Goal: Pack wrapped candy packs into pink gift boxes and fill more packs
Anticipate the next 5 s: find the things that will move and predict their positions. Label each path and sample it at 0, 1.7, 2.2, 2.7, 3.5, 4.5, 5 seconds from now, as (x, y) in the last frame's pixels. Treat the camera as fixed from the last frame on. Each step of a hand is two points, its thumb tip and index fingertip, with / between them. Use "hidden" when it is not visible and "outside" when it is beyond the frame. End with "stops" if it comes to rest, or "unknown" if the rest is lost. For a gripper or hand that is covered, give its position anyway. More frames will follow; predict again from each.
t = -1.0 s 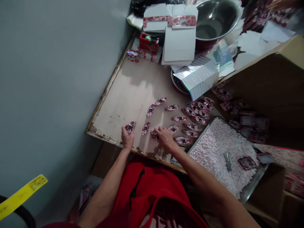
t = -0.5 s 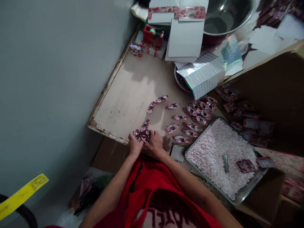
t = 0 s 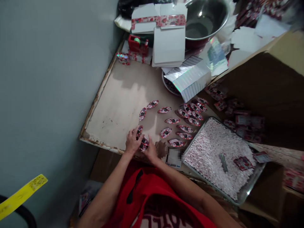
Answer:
pink spouted candy pouch: (142, 144) hidden (125, 122) (125, 122) (125, 122) hidden hidden
pink spouted candy pouch: (152, 104) (142, 98) (143, 99) (143, 99) (143, 99) hidden hidden
pink spouted candy pouch: (164, 110) hidden (144, 103) (144, 103) (144, 103) hidden hidden
pink spouted candy pouch: (172, 121) hidden (159, 111) (159, 111) (159, 111) hidden hidden
pink spouted candy pouch: (176, 143) (176, 143) (176, 143) (176, 136) hidden hidden hidden
pink spouted candy pouch: (186, 129) (186, 129) (186, 129) (182, 129) (166, 113) hidden hidden
bunch of pink candy pouches: (190, 116) (190, 116) (190, 116) (190, 116) (190, 116) (168, 111) hidden
left hand: (142, 134)/(138, 125) (141, 105)/(145, 95) (172, 144)/(172, 127) (175, 139)/(177, 133) (167, 118)/(170, 108) (165, 113)/(170, 108) (233, 120)/(233, 116)

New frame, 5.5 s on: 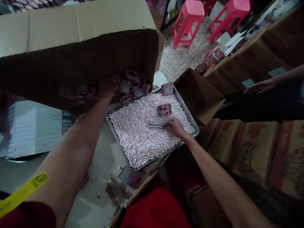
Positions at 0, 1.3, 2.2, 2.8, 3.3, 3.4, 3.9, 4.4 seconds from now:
narrow metal scoop: (157, 126) (175, 124) (170, 126) (159, 125) (147, 122) (145, 120) (158, 119) (165, 126)
pink spouted candy pouch: (114, 82) (153, 103) (145, 117) (136, 123) (135, 129) (133, 129) (138, 124) (137, 129)
left hand: (119, 78)/(116, 80) (152, 102)/(150, 102) (144, 123)/(140, 119) (130, 121)/(131, 124) (131, 125)/(131, 128) (130, 127)/(130, 129) (137, 129)/(135, 122) (140, 133)/(136, 127)
right hand: (166, 126)/(165, 126) (183, 124)/(181, 124) (170, 126)/(170, 127) (168, 126)/(167, 125) (156, 119)/(152, 119) (152, 119)/(150, 118) (168, 118)/(165, 118) (167, 124)/(168, 125)

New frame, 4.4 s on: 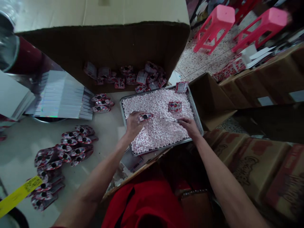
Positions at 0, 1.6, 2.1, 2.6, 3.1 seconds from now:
narrow metal scoop: (172, 120) (167, 120) (173, 124) (173, 113) (168, 117)
pink spouted candy pouch: (175, 106) (175, 106) (177, 104) (156, 112) (139, 120)
pink spouted candy pouch: (145, 117) (104, 132) (105, 134) stops
left hand: (149, 120)/(146, 115) (112, 130)/(107, 126) (176, 110)/(175, 105) (157, 117)/(160, 109) (138, 122)/(142, 115)
right hand: (175, 118)/(175, 120) (169, 121)/(168, 122) (181, 125)/(179, 126) (183, 113)/(182, 112) (176, 121)/(178, 117)

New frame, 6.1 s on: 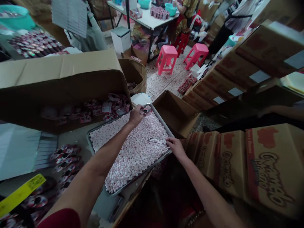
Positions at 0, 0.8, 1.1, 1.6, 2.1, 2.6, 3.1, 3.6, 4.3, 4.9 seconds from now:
narrow metal scoop: (158, 141) (129, 149) (128, 150) (135, 150) (144, 145) (150, 144) (150, 136) (153, 140) (129, 137) (128, 135)
pink spouted candy pouch: (146, 110) (110, 153) (113, 155) (99, 169) (80, 183) (80, 181) (83, 174) stops
pink spouted candy pouch: hidden hidden hidden hidden hidden hidden hidden hidden (98, 128) (122, 140)
left hand: (145, 114)/(143, 110) (110, 157)/(110, 151) (115, 158)/(114, 152) (104, 172)/(96, 169) (83, 186)/(75, 186) (90, 177)/(67, 175) (93, 176)/(80, 166) (38, 148)/(38, 144) (96, 131)/(96, 124) (121, 145)/(123, 137)
right hand: (166, 143)/(164, 142) (137, 148)/(141, 144) (134, 148)/(136, 146) (140, 154)/(143, 149) (147, 149)/(152, 143) (156, 149)/(159, 144) (156, 136)/(156, 134) (154, 140)/(156, 139) (137, 137)/(140, 139) (134, 130)/(132, 132)

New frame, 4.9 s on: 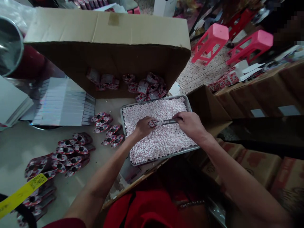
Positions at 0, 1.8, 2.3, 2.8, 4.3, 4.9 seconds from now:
narrow metal scoop: (167, 122) (190, 131) (167, 132) (163, 133) (178, 127) (170, 127)
pink spouted candy pouch: (154, 124) (139, 117) (109, 110) (113, 108) stops
pink spouted candy pouch: hidden hidden hidden (110, 83) (155, 124) (151, 126)
left hand: (153, 128)/(157, 121) (143, 120)/(140, 114) (107, 114)/(108, 108) (110, 85)/(110, 77) (153, 128)/(153, 122) (154, 129)/(152, 123)
right hand: (175, 119)/(172, 120) (200, 133)/(199, 132) (165, 130)/(164, 133) (170, 131)/(170, 132) (184, 125)/(182, 126) (181, 128)/(179, 128)

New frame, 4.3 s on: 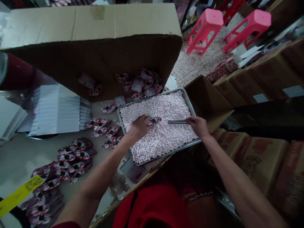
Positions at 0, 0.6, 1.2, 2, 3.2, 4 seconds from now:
narrow metal scoop: (178, 122) (169, 122) (172, 117) (173, 126) stops
pink spouted candy pouch: (153, 121) (150, 124) (147, 128) (96, 175) (98, 174) (98, 174)
left hand: (152, 126)/(152, 119) (152, 127)/(151, 120) (149, 132)/(146, 126) (102, 180)/(87, 182) (137, 158)/(137, 157) (134, 182)/(127, 174)
right hand: (183, 119)/(182, 121) (180, 123)/(178, 122) (181, 116)/(178, 116) (141, 191)/(136, 183) (158, 171)/(158, 171) (121, 164)/(121, 163)

